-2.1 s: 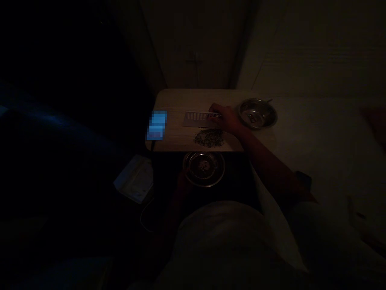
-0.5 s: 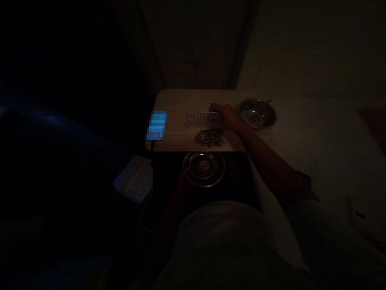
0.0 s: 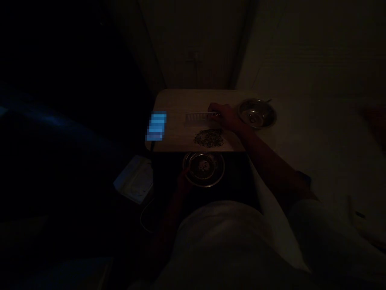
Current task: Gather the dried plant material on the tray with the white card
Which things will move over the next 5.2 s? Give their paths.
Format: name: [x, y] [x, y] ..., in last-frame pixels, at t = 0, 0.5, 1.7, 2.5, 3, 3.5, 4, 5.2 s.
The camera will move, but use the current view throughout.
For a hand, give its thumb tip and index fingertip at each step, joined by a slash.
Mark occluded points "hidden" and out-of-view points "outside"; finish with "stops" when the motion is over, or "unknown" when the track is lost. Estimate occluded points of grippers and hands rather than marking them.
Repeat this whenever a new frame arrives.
white slotted plastic card: [202, 120] [202, 118] [221, 104] [218, 105] [216, 106] [214, 107] [212, 108] [204, 111]
right hand: [209, 118]/[209, 116] [208, 117]/[208, 115] [228, 103]/[230, 99] [223, 103]/[227, 97] [221, 105]/[225, 99] [218, 103]/[223, 99] [217, 105]/[221, 100] [207, 104]/[211, 101]

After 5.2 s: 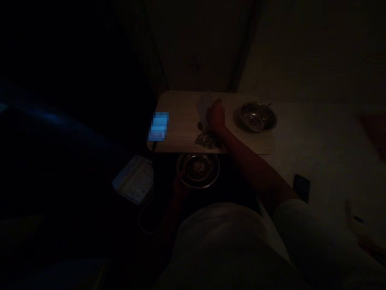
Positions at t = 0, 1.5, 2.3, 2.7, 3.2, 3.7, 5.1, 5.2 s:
white slotted plastic card: [206, 113] [196, 117] [193, 121] [195, 119] [193, 116] stops
right hand: [209, 106]/[213, 103] [200, 114]/[203, 109] [197, 118]/[200, 114] [200, 116]/[203, 113] [197, 113]/[201, 111] stops

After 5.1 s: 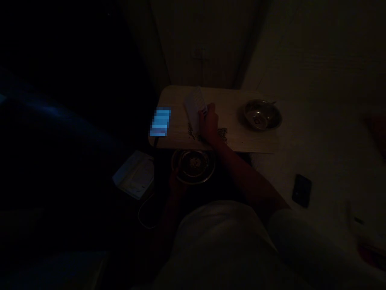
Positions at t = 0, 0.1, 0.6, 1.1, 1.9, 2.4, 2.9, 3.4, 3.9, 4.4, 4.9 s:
white slotted plastic card: [195, 111] [196, 111] [196, 107] [203, 108] [204, 109] [195, 110] [202, 108] [199, 96] [197, 117] [193, 126] [193, 132]
right hand: [199, 108]/[203, 108] [201, 109]/[204, 108] [201, 108]/[203, 106] [207, 107]/[210, 106] [207, 107]/[211, 106] [200, 109]/[204, 108] [208, 107]/[211, 104] [209, 102]/[209, 96] [203, 113]/[199, 111] [205, 121]/[197, 120] [204, 126]/[197, 126]

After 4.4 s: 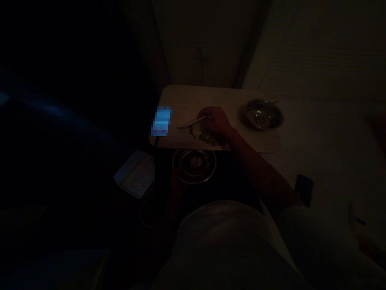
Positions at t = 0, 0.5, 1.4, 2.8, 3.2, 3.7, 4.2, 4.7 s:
white slotted plastic card: [194, 125] [194, 130] [190, 135] [186, 112] [199, 107] [207, 114] [205, 117] [205, 119]
right hand: [206, 120]/[198, 119] [205, 125]/[198, 125] [201, 127]/[192, 129] [198, 108]/[195, 108] [207, 106]/[210, 104] [208, 109]/[213, 107] [207, 112]/[210, 110] [206, 112]/[209, 110]

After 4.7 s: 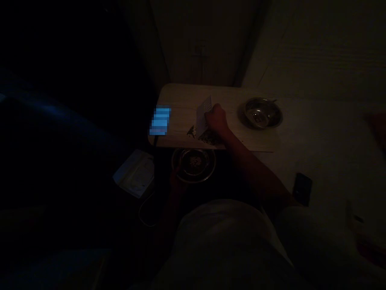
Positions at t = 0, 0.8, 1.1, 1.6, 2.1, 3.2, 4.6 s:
white slotted plastic card: [204, 118] [199, 122] [198, 124] [199, 109] [195, 111] [197, 111] [199, 111]
right hand: [205, 111]/[208, 109] [203, 119]/[206, 116] [203, 122]/[205, 118] [204, 115]/[209, 113] [201, 119]/[205, 115] [204, 119]/[208, 116] [203, 119]/[209, 117]

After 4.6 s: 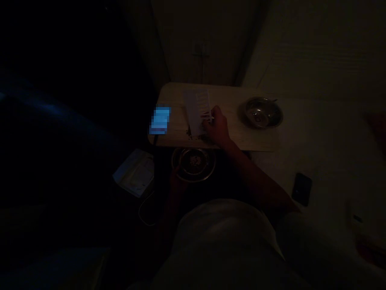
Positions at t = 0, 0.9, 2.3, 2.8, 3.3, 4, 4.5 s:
white slotted plastic card: [198, 111] [202, 110] [181, 130] [178, 132] [179, 106] [197, 117] [194, 124]
right hand: [203, 119]/[209, 117] [207, 117]/[211, 114] [188, 121]/[186, 121] [185, 126]/[183, 126] [192, 108]/[190, 102] [202, 113]/[204, 112] [203, 118]/[203, 117]

